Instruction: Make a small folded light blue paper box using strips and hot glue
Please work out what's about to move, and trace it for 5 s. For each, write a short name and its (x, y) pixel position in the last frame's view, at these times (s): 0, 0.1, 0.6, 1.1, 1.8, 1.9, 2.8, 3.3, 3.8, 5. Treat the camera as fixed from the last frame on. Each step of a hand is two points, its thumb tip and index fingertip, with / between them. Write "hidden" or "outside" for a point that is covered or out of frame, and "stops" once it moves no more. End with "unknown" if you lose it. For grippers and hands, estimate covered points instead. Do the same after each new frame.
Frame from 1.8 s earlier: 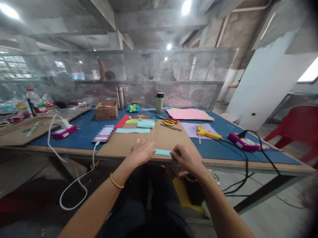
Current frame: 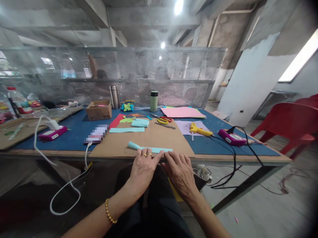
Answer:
left hand: (152, 160)/(162, 150) (151, 161)/(159, 150) (149, 158)/(152, 150) (140, 162)/(147, 150) (135, 163)/(145, 150) (134, 163)/(143, 150) (145, 160)/(150, 151) (136, 159)/(139, 149) (139, 159)/(150, 150) (146, 160)/(156, 149)
right hand: (164, 163)/(163, 154) (163, 163)/(161, 152) (160, 162)/(157, 151) (162, 163)/(158, 151) (163, 162)/(158, 150) (163, 162)/(158, 150) (163, 162)/(158, 151) (162, 162)/(158, 151) (157, 165)/(154, 151) (161, 161)/(160, 153)

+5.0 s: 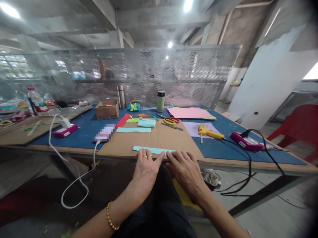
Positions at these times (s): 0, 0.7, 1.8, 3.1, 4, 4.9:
left hand: (153, 162)/(163, 151) (156, 151)/(153, 154) (151, 154)/(145, 154) (132, 150)/(127, 151) (160, 165)/(157, 147) (157, 161)/(157, 147)
right hand: (168, 164)/(166, 155) (166, 160)/(167, 157) (169, 161)/(167, 155) (170, 161)/(166, 155) (165, 156)/(166, 152) (158, 148)/(163, 151)

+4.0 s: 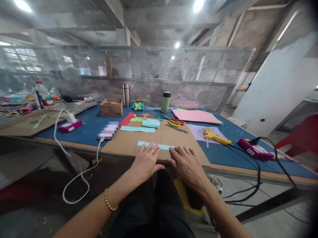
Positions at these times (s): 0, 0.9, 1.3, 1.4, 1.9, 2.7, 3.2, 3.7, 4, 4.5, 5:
left hand: (164, 167)/(162, 149) (161, 162)/(161, 148) (160, 163)/(163, 149) (161, 163)/(163, 150) (160, 163)/(163, 150) (159, 163)/(164, 150) (152, 161)/(154, 148) (150, 152)/(145, 150) (150, 147)/(149, 147) (149, 144)/(150, 147) (149, 143)/(150, 145)
right hand: (169, 158)/(171, 154) (162, 149)/(168, 153) (166, 151)/(172, 153) (169, 151)/(174, 153) (175, 153)/(181, 154) (183, 147)/(185, 151) (162, 163)/(164, 155) (168, 152)/(167, 155) (170, 150)/(170, 154) (170, 152)/(170, 153) (166, 148)/(167, 150)

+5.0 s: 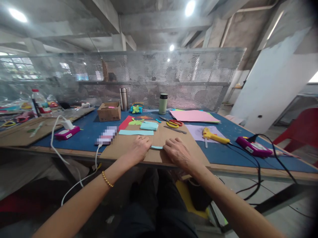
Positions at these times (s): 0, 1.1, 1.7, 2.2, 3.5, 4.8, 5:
light blue paper strip: (156, 147) (156, 147) (157, 147) (163, 148) (157, 147) stops
left hand: (148, 146)/(149, 148) (147, 144)/(148, 145) (144, 144)/(145, 145) (152, 148)/(162, 147) (154, 150)/(164, 146) (144, 162)/(148, 148) (144, 162)/(148, 147)
right hand: (165, 150)/(167, 153) (169, 146)/(167, 147) (177, 146)/(176, 146) (177, 145)/(174, 147) (159, 160)/(164, 149) (154, 166)/(157, 149) (154, 165)/(157, 148)

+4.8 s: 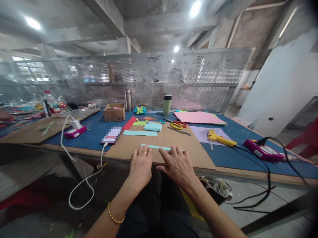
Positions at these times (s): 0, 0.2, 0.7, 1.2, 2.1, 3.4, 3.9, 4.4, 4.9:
light blue paper strip: (159, 147) (159, 148) (159, 147) (159, 147) (159, 148) (157, 143) (154, 149) (156, 154) (155, 155)
left hand: (148, 162)/(152, 148) (147, 162)/(152, 148) (144, 165)/(150, 148) (162, 170)/(157, 147) (169, 173)/(167, 159) (167, 131)/(165, 134) (166, 133)/(165, 139) stops
right hand: (158, 167)/(160, 149) (158, 166)/(160, 149) (159, 167)/(161, 149) (159, 165)/(162, 151) (164, 160)/(164, 153) (165, 128)/(168, 137) (164, 132)/(167, 137) stops

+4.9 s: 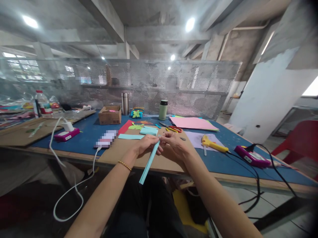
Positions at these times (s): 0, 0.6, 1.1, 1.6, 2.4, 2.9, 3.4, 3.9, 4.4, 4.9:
light blue paper strip: (150, 160) (149, 160) (149, 161) (150, 161) (149, 158) (153, 153) (155, 155) (157, 155) (153, 147) (151, 145)
left hand: (162, 139)/(162, 145) (161, 145)/(162, 146) (160, 145)/(162, 147) (164, 144)/(163, 146) (164, 142)/(162, 146) (159, 134)/(159, 136) (160, 135)/(162, 137) (158, 135)/(159, 137) (150, 128)/(151, 130) (146, 127)/(147, 129)
right hand: (159, 138)/(163, 142) (158, 137)/(164, 143) (158, 139)/(163, 143) (158, 137)/(163, 142) (159, 136)/(164, 141) (160, 133)/(162, 143) (155, 141)/(159, 147) (153, 143)/(158, 147) (153, 149)/(160, 151) (153, 151)/(159, 155)

